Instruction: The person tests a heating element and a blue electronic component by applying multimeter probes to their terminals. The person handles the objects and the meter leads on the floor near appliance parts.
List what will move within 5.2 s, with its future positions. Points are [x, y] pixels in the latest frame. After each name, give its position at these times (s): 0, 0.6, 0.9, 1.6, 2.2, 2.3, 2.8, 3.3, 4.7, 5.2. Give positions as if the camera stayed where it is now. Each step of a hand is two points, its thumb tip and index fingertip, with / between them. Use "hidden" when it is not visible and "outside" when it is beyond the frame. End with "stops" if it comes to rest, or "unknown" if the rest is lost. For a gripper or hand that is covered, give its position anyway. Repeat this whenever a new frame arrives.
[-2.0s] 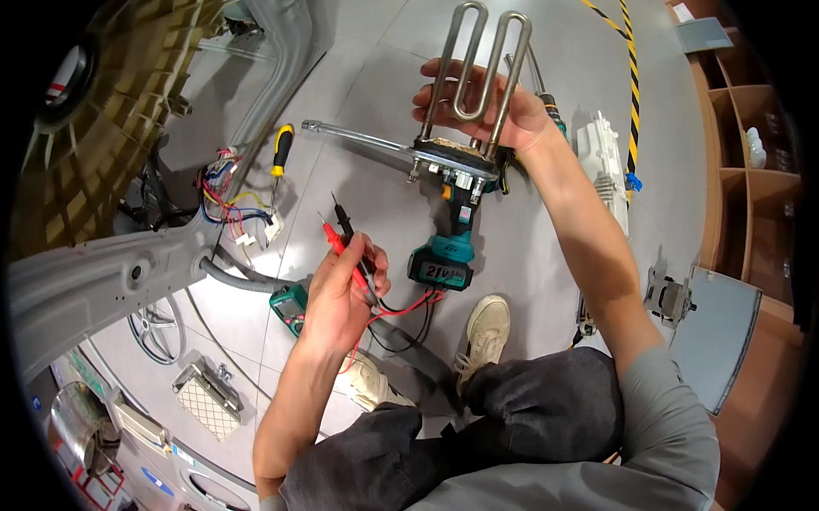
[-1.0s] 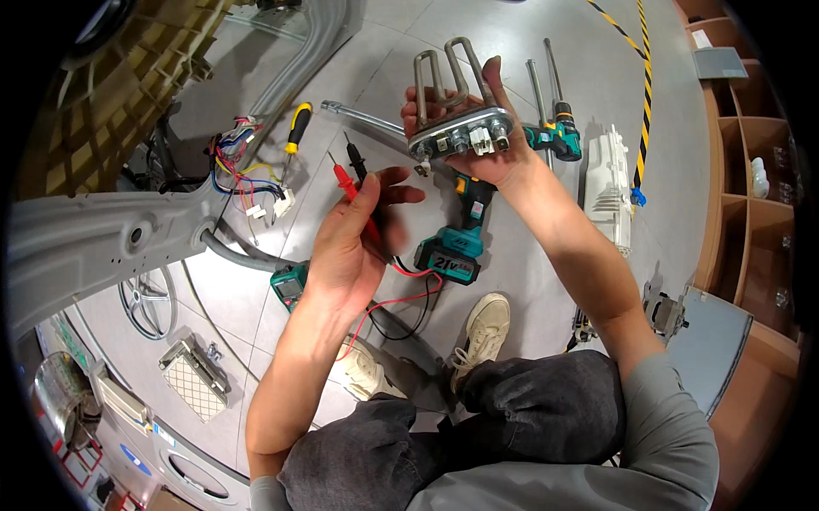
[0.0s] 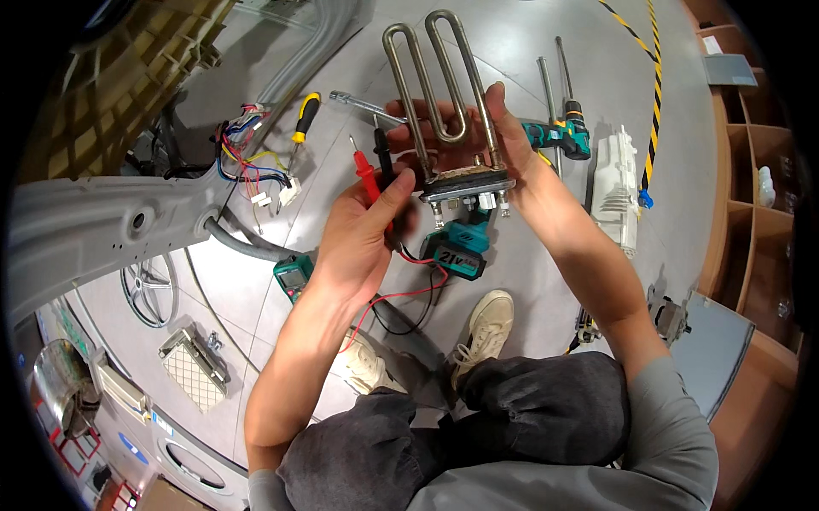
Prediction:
metal heating element: [448, 121] [421, 129] [414, 148] [376, 167] stops
red multimeter probe: [367, 180] [343, 185] [388, 235] [409, 265] [406, 249] [408, 246] [439, 197] stops
black multimeter probe: [384, 156] [348, 167] [392, 225] [397, 255] [390, 249] [390, 247] [375, 242] stops
left hand: [398, 170]/[413, 173] [358, 171]/[381, 182] [393, 224]/[414, 242] [404, 253]/[416, 262] [397, 248]/[405, 249] [394, 246]/[405, 247] [383, 238]/[388, 250] stops
right hand: [504, 74]/[388, 110] [454, 96]/[400, 118] [428, 124]/[403, 148] [381, 162]/[394, 177] [421, 257]/[402, 239] [421, 251]/[404, 237] [430, 197]/[426, 198] [429, 202]/[423, 198] stops

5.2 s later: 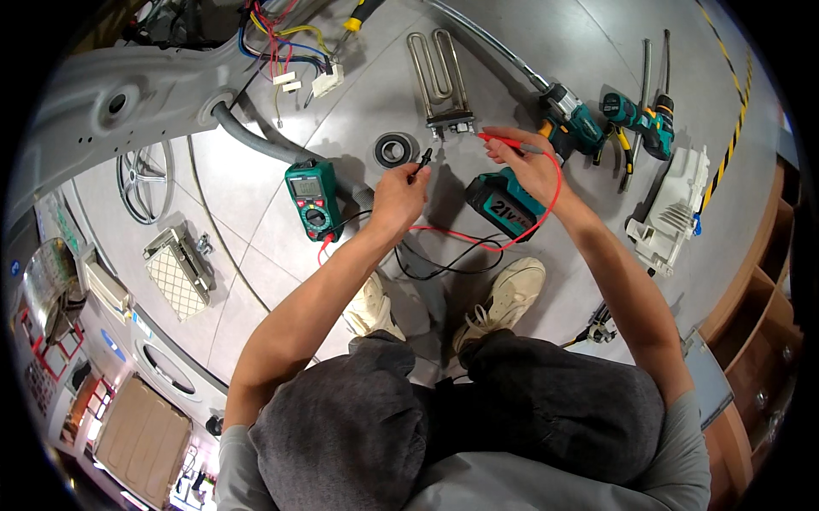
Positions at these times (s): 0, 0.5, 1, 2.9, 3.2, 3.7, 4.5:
red multimeter probe: [502, 141] [503, 141] [504, 142] [479, 187] [475, 185] [473, 188] [454, 200]
black multimeter probe: [420, 166] [423, 166] [424, 164] [452, 173] [450, 172] [446, 174] [429, 174]
left hand: [428, 168]/[427, 178] [432, 167]/[427, 173] [432, 165]/[429, 172] [347, 234]/[343, 234] [320, 227]/[312, 217] [325, 226]/[323, 217] [434, 184]/[435, 187]
right hand: [493, 142]/[485, 134] [495, 142]/[489, 133] [496, 142]/[488, 132] [453, 197]/[459, 192] [451, 199]/[457, 190] [448, 202]/[457, 193] [437, 214]/[444, 201]

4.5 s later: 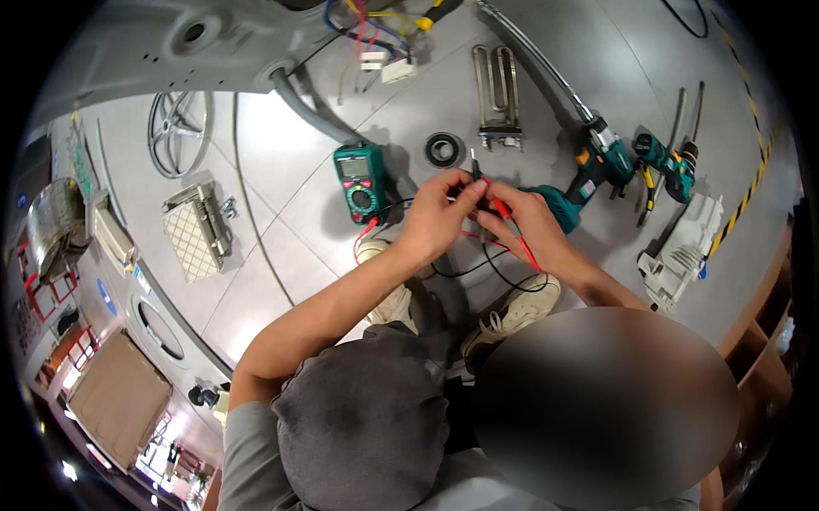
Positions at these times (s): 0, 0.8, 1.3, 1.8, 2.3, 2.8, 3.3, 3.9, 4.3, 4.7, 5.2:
red multimeter probe: [498, 206] [541, 155] [539, 159] [540, 160] [541, 161] [540, 161] [543, 164] [538, 189] [502, 215] [508, 214] [511, 214]
black multimeter probe: [477, 178] [466, 166] [467, 166] [469, 170] [470, 167] [469, 168] [468, 162] [479, 186] [486, 204] [484, 199] [487, 197]
left hand: [481, 187]/[480, 191] [471, 170]/[462, 173] [473, 171]/[462, 172] [475, 173]/[466, 177] [472, 171]/[466, 175] [472, 170]/[465, 176] [471, 166]/[464, 171] [479, 187]/[470, 184] [481, 214]/[481, 204] [359, 210]/[350, 202] [365, 213]/[364, 203]
right hand: [481, 215]/[488, 204] [538, 159]/[534, 152] [538, 161]/[533, 155] [538, 163]/[534, 157] [538, 164]/[534, 157] [538, 164]/[535, 157] [540, 166]/[536, 160] [530, 176]/[530, 175] [485, 217]/[489, 225] [484, 215]/[495, 221] [488, 214]/[498, 220]

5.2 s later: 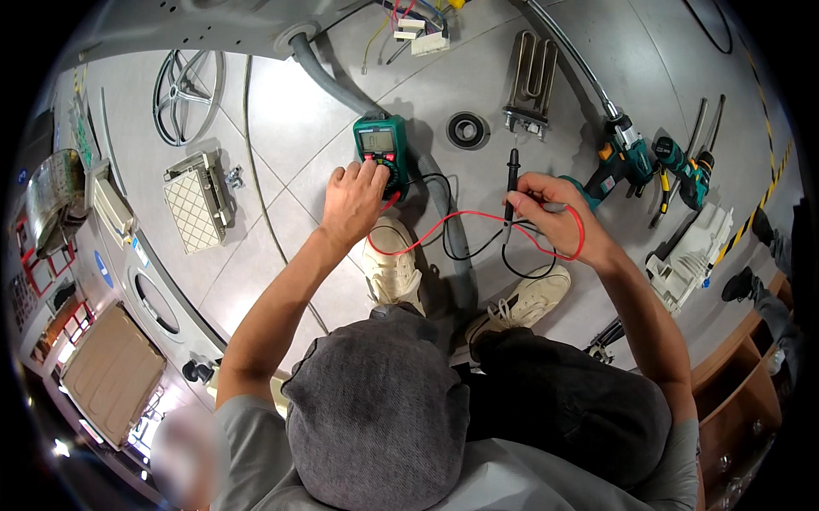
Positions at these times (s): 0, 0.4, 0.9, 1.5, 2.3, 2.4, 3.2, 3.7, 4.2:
red multimeter probe: [535, 201] [532, 204] [532, 206] [534, 187] [564, 150] stops
black multimeter probe: [512, 181] [506, 186] [508, 187] [488, 151] [483, 140] [483, 140] [486, 142] stops
left hand: [379, 189]/[379, 178] [390, 176]/[382, 178] [388, 181]/[369, 175] [495, 156]/[493, 163] [485, 147]/[476, 144] [485, 147]/[476, 144] [487, 148]/[479, 147] stops
right hand: [512, 198]/[520, 205] [508, 203]/[517, 208] [508, 206]/[519, 211] [525, 182]/[522, 177] [563, 150]/[554, 142] stops

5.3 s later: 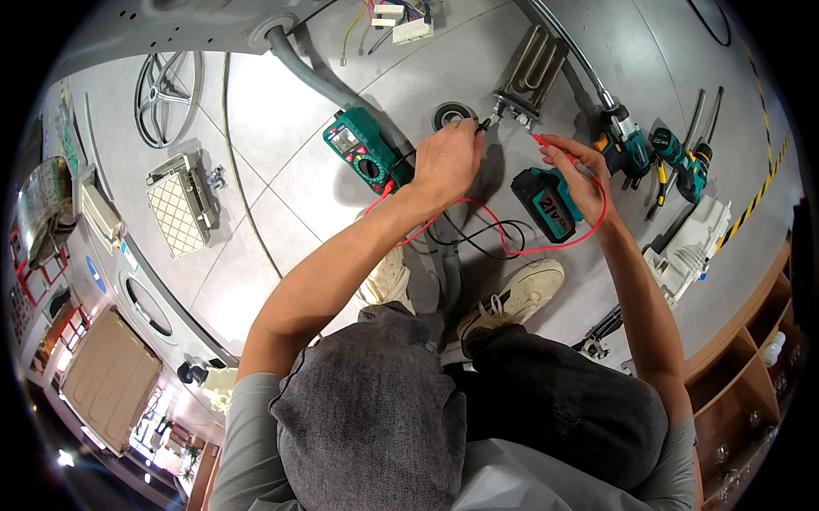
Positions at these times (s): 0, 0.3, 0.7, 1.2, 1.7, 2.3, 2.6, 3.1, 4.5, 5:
metal heating element: [531, 75] [531, 75] [531, 75] [531, 75] [531, 75] [531, 75] [536, 91] [508, 91] [626, 40] [651, 59]
red multimeter probe: [555, 147] [555, 149] [554, 149] [554, 149] [551, 146] [517, 192] [533, 196] [488, 241] [511, 224] [547, 221]
black multimeter probe: [481, 128] [480, 127] [481, 127] [480, 127] [462, 147] [504, 154] [527, 175] [479, 221] [516, 201] [551, 190]
left hand: [482, 136]/[471, 135] [482, 135]/[472, 134] [482, 136]/[472, 134] [482, 135]/[472, 135] [462, 152]/[458, 157] [504, 168]/[502, 168] [518, 112]/[500, 88] [513, 113]/[479, 66] [626, 29]/[613, 28] [641, 50]/[630, 54]
right hand: [553, 149]/[542, 139] [550, 150]/[540, 140] [550, 151]/[541, 140] [552, 151]/[541, 140] [550, 147]/[543, 138] [501, 194]/[503, 192] [513, 197]/[505, 207] [479, 251]/[484, 247] [510, 234]/[507, 219] [534, 217]/[543, 194]

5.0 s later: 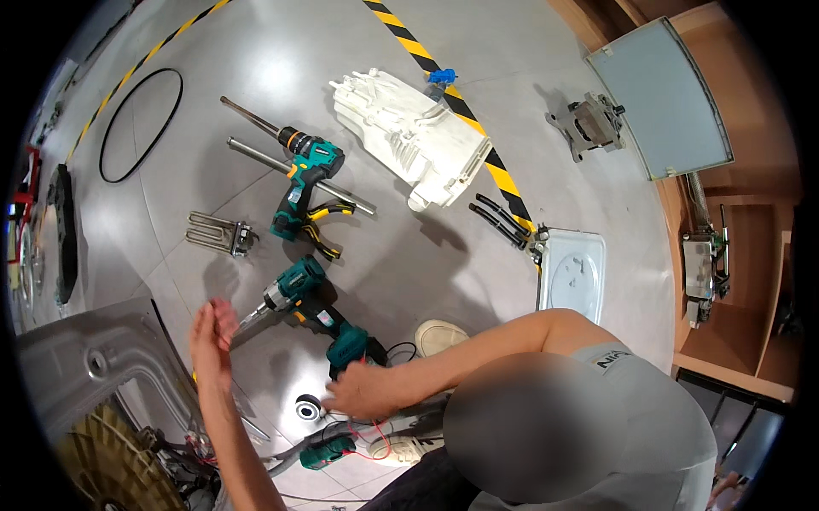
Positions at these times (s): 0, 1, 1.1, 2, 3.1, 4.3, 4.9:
red multimeter probe: [352, 395] [340, 351] [342, 350] [351, 375] [334, 434] stops
black multimeter probe: [328, 395] [297, 361] [295, 364] [307, 393] [291, 455] stops
blue plastic electronic component: [442, 78] [442, 78] [430, 75] [369, 118] [290, 361] [313, 351] [312, 340]
left hand: [207, 308]/[217, 301] [292, 360]/[300, 350] [293, 363]/[299, 352] [310, 390]/[314, 379] [297, 453]/[298, 431] [301, 449]/[303, 426] [302, 448]/[305, 425]
right hand: [349, 405]/[334, 395] [368, 145]/[371, 129] [418, 78]/[423, 65] [389, 76]/[335, 97] [285, 384]/[235, 357] [320, 408]/[269, 361] [307, 389]/[273, 347]

